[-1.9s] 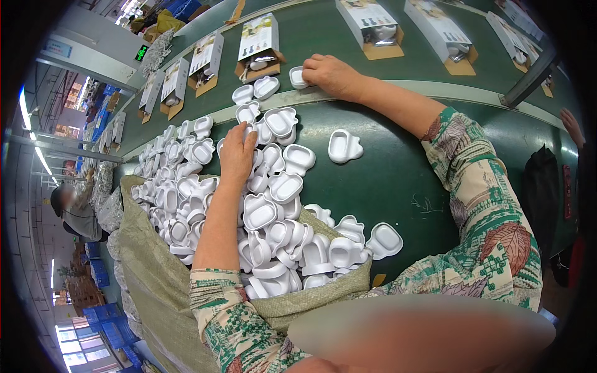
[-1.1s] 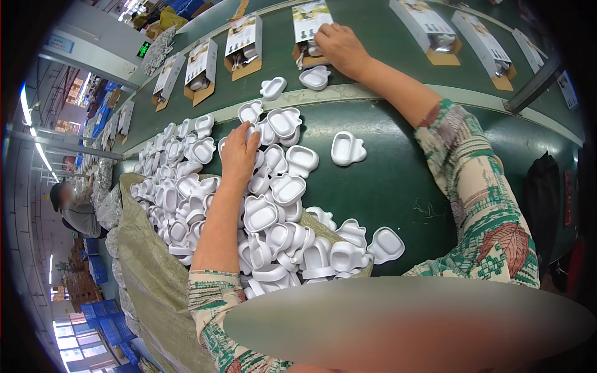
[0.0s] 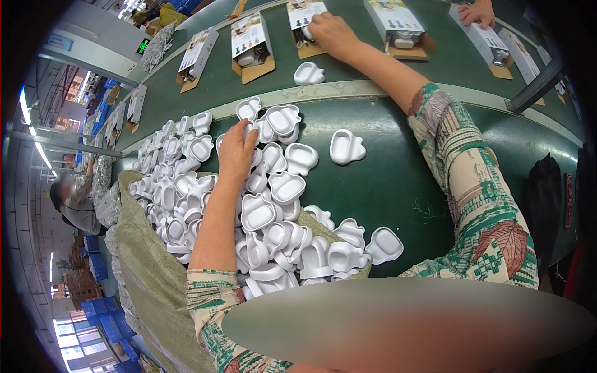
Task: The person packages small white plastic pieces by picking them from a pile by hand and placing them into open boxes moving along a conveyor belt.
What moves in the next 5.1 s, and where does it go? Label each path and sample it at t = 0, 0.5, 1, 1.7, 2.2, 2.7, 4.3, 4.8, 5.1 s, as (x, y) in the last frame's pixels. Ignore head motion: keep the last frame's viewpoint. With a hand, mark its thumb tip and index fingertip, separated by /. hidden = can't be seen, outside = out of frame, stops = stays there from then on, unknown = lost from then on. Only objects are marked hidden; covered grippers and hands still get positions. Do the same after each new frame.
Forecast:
white plastic piece: (309, 33) (356, 29) (356, 29) hidden hidden hidden hidden hidden hidden
white plastic piece: (309, 74) (320, 73) (328, 75) hidden hidden hidden hidden hidden hidden
white plastic piece: (346, 146) (346, 146) (346, 146) (346, 146) (332, 150) (332, 117) (333, 76) (295, 44) (315, 38)
right hand: (316, 36)/(315, 31) (317, 86)/(317, 70) (336, 78)/(333, 71) (378, 43)/(383, 33) (346, 167)/(343, 156) (338, 132)/(337, 124) (347, 81)/(346, 78) (305, 46)/(302, 44) (328, 47)/(331, 41)

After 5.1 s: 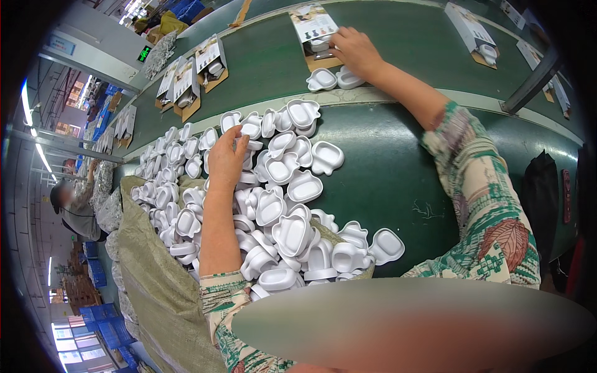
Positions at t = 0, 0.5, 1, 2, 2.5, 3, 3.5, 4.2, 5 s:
white plastic piece: (320, 44) (360, 40) (360, 40) hidden hidden hidden hidden hidden hidden
white plastic piece: (349, 78) (347, 71) (348, 51) (330, 30) (330, 30) (330, 30) (330, 30) hidden hidden
white plastic piece: (321, 80) (321, 80) (321, 80) (341, 84) (340, 70) hidden hidden hidden hidden
white plastic piece: (303, 112) (303, 112) (303, 112) (303, 112) (303, 112) (303, 112) (323, 65) hidden hidden
white plastic piece: hidden hidden hidden hidden hidden hidden (307, 120) (305, 122) (304, 102)
right hand: (332, 52)/(335, 46) (348, 87)/(348, 83) (354, 57)/(352, 54) (352, 79)/(355, 72) (349, 79)/(351, 75) (323, 108)/(318, 98) (336, 73)/(333, 71) (311, 123)/(301, 110) (313, 116)/(312, 108)

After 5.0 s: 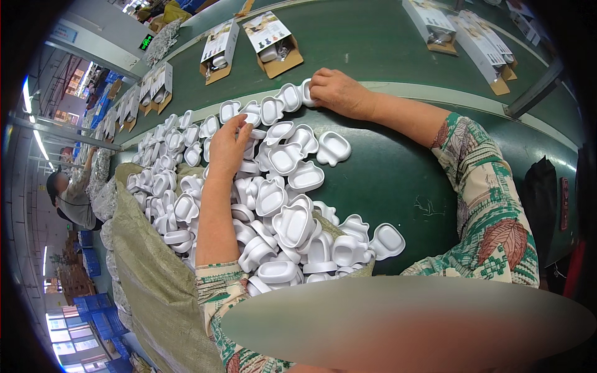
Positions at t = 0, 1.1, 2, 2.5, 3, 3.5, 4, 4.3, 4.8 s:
white plastic piece: (308, 91) (350, 44) hidden hidden hidden hidden hidden hidden hidden
white plastic piece: (289, 97) (297, 81) (332, 31) hidden hidden hidden hidden hidden hidden
white plastic piece: (271, 110) (271, 110) (271, 110) (271, 110) (294, 97) (318, 74) (348, 72) (353, 62) (349, 39)
white plastic piece: (333, 148) (333, 148) (333, 148) (333, 148) (333, 149) (341, 57) (362, 44) hidden hidden
left hand: (250, 126)/(244, 118) (250, 126)/(246, 117) (249, 127)/(246, 120) (249, 128)/(245, 120) (291, 89)/(284, 84) (287, 196)/(288, 157) (271, 154)/(267, 131) stops
right hand: (316, 105)/(316, 98) (313, 90)/(309, 84) (333, 43)/(330, 41) (370, 29)/(369, 27) (350, 173)/(344, 160) (347, 66)/(346, 57) (352, 86)/(351, 78) (361, 70)/(357, 66) (350, 43)/(349, 39)

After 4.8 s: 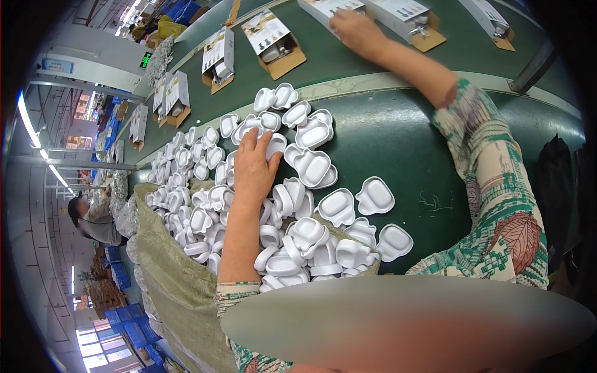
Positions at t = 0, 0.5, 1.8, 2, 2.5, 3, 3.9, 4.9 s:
white plastic piece: (312, 133) (314, 113) (328, 57) (334, 27) (360, 8) (404, 6) (404, 6) hidden
white plastic piece: (322, 118) (322, 118) (322, 118) (322, 118) (322, 118) (296, 119) hidden hidden
white plastic piece: (285, 96) (285, 96) (285, 96) (285, 96) (285, 96) (285, 96) (285, 94) (376, 8)
right hand: (337, 32)/(335, 27) (339, 118)/(340, 112) (348, 61)/(342, 57) (344, 32)/(339, 26) (358, 18)/(360, 13) (322, 118)/(318, 114) (300, 100)/(296, 95) (381, 12)/(379, 10)

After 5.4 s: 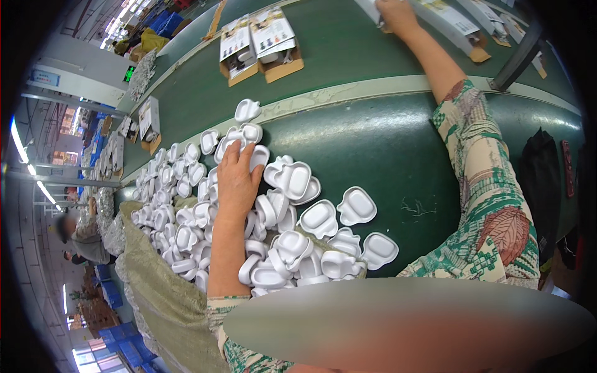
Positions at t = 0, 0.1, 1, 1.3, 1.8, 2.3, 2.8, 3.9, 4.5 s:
white plastic piece: (246, 111) (246, 111) (246, 111) (340, 75) (408, 28) hidden hidden hidden hidden
white plastic piece: (251, 133) (251, 133) (278, 97) (309, 70) (357, 60) (383, 57) hidden hidden hidden
white plastic piece: hidden hidden (261, 101) (303, 77) (350, 71) (350, 71) (350, 71) (339, 50) hidden
white plastic piece: (259, 157) (259, 157) (292, 123) (327, 98) (333, 102) (333, 98) (333, 98) (333, 98) (321, 89)
left hand: (259, 168)/(251, 146) (260, 164)/(252, 142) (288, 139)/(288, 110) (317, 115)/(323, 91) (329, 106)/(336, 85) (484, 260)/(509, 226) (367, 247)/(392, 223) (352, 271)/(371, 247) (316, 221)/(320, 192)
right hand: (384, 18)/(382, 11) (381, 13)/(379, 7) (351, 84)/(349, 75) (352, 87)/(346, 80) (413, 29)/(408, 25) (391, 68)/(391, 62) (423, 27)/(422, 23) (347, 55)/(341, 52) (333, 98)/(331, 92)

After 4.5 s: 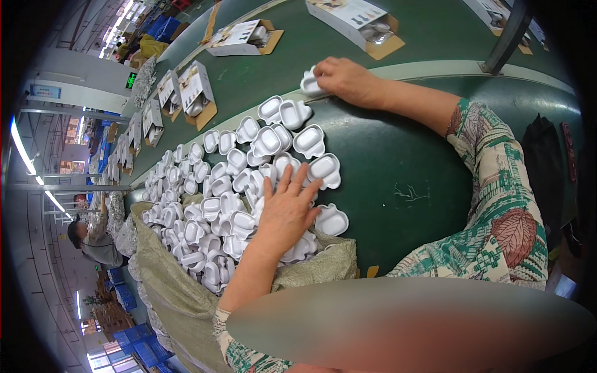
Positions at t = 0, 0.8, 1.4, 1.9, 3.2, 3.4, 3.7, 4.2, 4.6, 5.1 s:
white plastic piece: (294, 114) (294, 114) (284, 80) (304, 47) hidden hidden hidden hidden hidden hidden
white plastic piece: (309, 141) (309, 141) (309, 141) (309, 141) (288, 23) (306, 19) (306, 19) hidden hidden hidden
white plastic piece: (271, 109) (271, 109) (271, 109) (271, 109) (271, 109) (266, 106) (281, 66) (318, 33) (354, 24) (354, 24)
white plastic piece: (247, 130) (247, 130) (247, 130) (247, 130) (247, 130) (247, 130) (247, 130) (247, 130) (234, 117) (258, 43)
open printed cardboard box: (241, 38) (269, 27) hidden hidden hidden hidden hidden hidden hidden hidden
left hand: (317, 210)/(318, 182) (297, 187)/(294, 160) (292, 182)/(289, 157) stops
right hand: (327, 90)/(325, 84) (301, 27)/(297, 25) (303, 78)/(300, 71) (311, 42)/(310, 34) (295, 32)/(291, 28) (285, 98)/(282, 95) (303, 63)/(298, 62) (321, 24)/(317, 17) (262, 109)/(256, 107) (275, 56)/(270, 53)

